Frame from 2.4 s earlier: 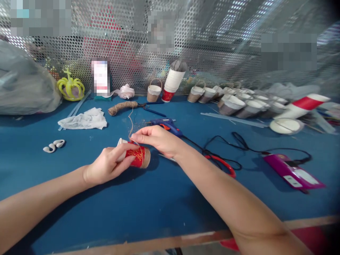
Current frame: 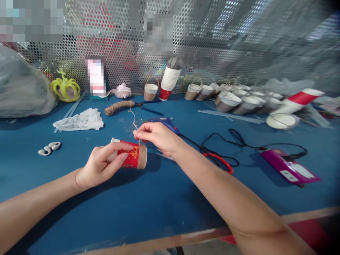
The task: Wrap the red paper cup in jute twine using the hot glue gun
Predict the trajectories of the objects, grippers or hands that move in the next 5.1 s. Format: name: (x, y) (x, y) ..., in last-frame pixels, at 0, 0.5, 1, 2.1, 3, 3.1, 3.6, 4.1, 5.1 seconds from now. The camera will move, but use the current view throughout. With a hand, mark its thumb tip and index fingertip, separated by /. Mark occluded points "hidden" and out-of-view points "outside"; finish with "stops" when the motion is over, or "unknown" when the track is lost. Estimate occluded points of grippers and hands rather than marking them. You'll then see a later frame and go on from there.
red paper cup: (132, 155) (131, 156) (131, 156) (122, 145) (125, 149) (125, 150) (126, 150) (124, 150) (128, 153)
left hand: (126, 153)/(135, 149) (126, 154)/(134, 151) (124, 156)/(133, 152) (121, 133)/(124, 129) (125, 141)/(129, 138) (126, 141)/(130, 138) (126, 143)/(130, 139) (126, 138)/(127, 136) (130, 147)/(134, 140)
right hand: (130, 134)/(137, 136) (131, 134)/(137, 138) (128, 139)/(137, 142) (135, 151)/(143, 151) (135, 153)/(141, 150) (135, 153)/(141, 150) (136, 154)/(142, 151) (133, 155)/(139, 152) (142, 137)/(139, 137)

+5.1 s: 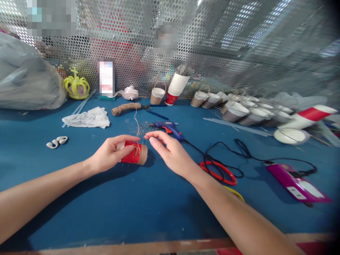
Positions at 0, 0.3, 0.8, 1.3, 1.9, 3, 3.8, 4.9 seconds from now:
red paper cup: (133, 153) (134, 156) (134, 156) (133, 152) (130, 146) stops
blue hot glue gun: (169, 127) (169, 127) (169, 127) (168, 121) (170, 140) (168, 151) (166, 154) (166, 154)
left hand: (136, 147)/(140, 141) (135, 149)/(142, 146) (135, 150)/(137, 150) (132, 146)/(135, 147) (131, 142)/(134, 141) (133, 142)/(135, 141) (131, 140)/(133, 140) (131, 141)/(133, 140)
right hand: (149, 139)/(145, 138) (146, 140)/(134, 137) (177, 116)/(178, 123) (172, 130)/(172, 124) (164, 152)/(168, 156) (163, 160)/(169, 164) (162, 160)/(166, 167) (165, 161)/(169, 167)

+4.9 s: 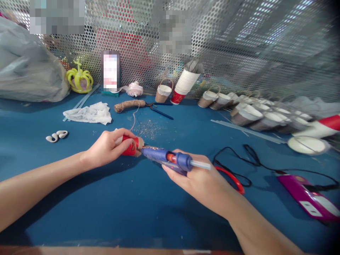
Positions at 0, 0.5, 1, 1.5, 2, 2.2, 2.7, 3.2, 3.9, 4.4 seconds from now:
blue hot glue gun: (169, 158) (172, 151) (173, 150) (172, 150) (170, 155) (169, 157) (171, 154) (171, 149) stops
left hand: (132, 140)/(134, 139) (131, 146)/(137, 142) (132, 148)/(138, 144) (131, 145)/(137, 141) (132, 140)/(134, 139) (131, 139)/(134, 139) (131, 142)/(135, 141) (132, 150)/(137, 151) (133, 151)/(139, 152) (133, 152)/(140, 153)
right hand: (167, 164)/(171, 171) (166, 158)/(169, 163) (167, 158)/(172, 166) (167, 158)/(169, 163) (167, 160)/(167, 165) (166, 162)/(169, 169) (168, 160)/(168, 166) (165, 157)/(168, 163) (163, 157)/(173, 166) (165, 156)/(173, 165)

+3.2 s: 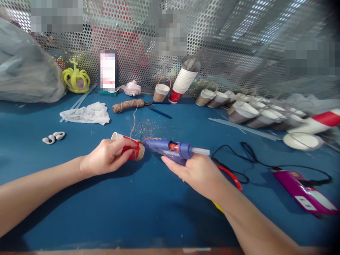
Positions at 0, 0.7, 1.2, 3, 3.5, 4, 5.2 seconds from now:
blue hot glue gun: (170, 149) (169, 146) (169, 147) (182, 129) stops
jute twine bundle: (127, 106) (127, 106) (127, 106) (127, 106) (129, 105) (131, 110) (134, 112)
left hand: (130, 151)/(136, 152) (132, 152)/(138, 153) (132, 153)/(139, 154) (131, 152)/(137, 150) (129, 141)/(132, 138) (133, 143)/(133, 141) (128, 149)/(134, 148)
right hand: (164, 157)/(167, 163) (163, 157)/(172, 166) (164, 156)/(172, 165) (135, 129)/(140, 137) (142, 119)/(144, 124) (141, 122)/(143, 126) (137, 130)/(140, 135)

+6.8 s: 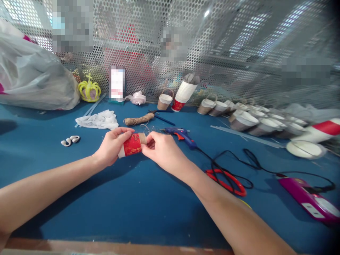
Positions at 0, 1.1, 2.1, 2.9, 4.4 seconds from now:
red paper cup: (132, 145) (137, 144) (148, 162) (146, 166) (143, 152)
blue hot glue gun: (181, 134) (181, 134) (181, 134) (181, 134) (185, 153)
left hand: (134, 131)/(133, 131) (135, 137)/(138, 134) (146, 161)/(153, 155) (145, 164)/(150, 160) (142, 154)/(146, 145)
right hand: (143, 146)/(146, 147) (146, 135)/(149, 141) (162, 149)/(150, 143) (162, 144)/(149, 141) (177, 163)/(180, 168)

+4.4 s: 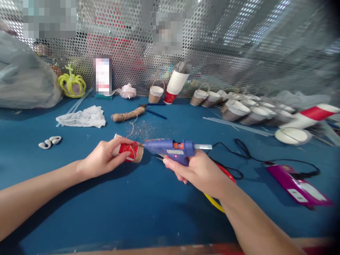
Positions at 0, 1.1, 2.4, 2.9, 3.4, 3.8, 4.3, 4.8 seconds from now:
blue hot glue gun: (172, 149) (169, 157) (168, 162) (167, 165) (169, 159) (170, 156) (168, 152) (168, 155)
right hand: (164, 160)/(168, 165) (168, 163)/(163, 168) (167, 166)/(164, 174) (167, 167)/(166, 173) (169, 163)/(163, 171) (167, 161)/(164, 168) (164, 157)/(165, 165) (166, 161)/(161, 165)

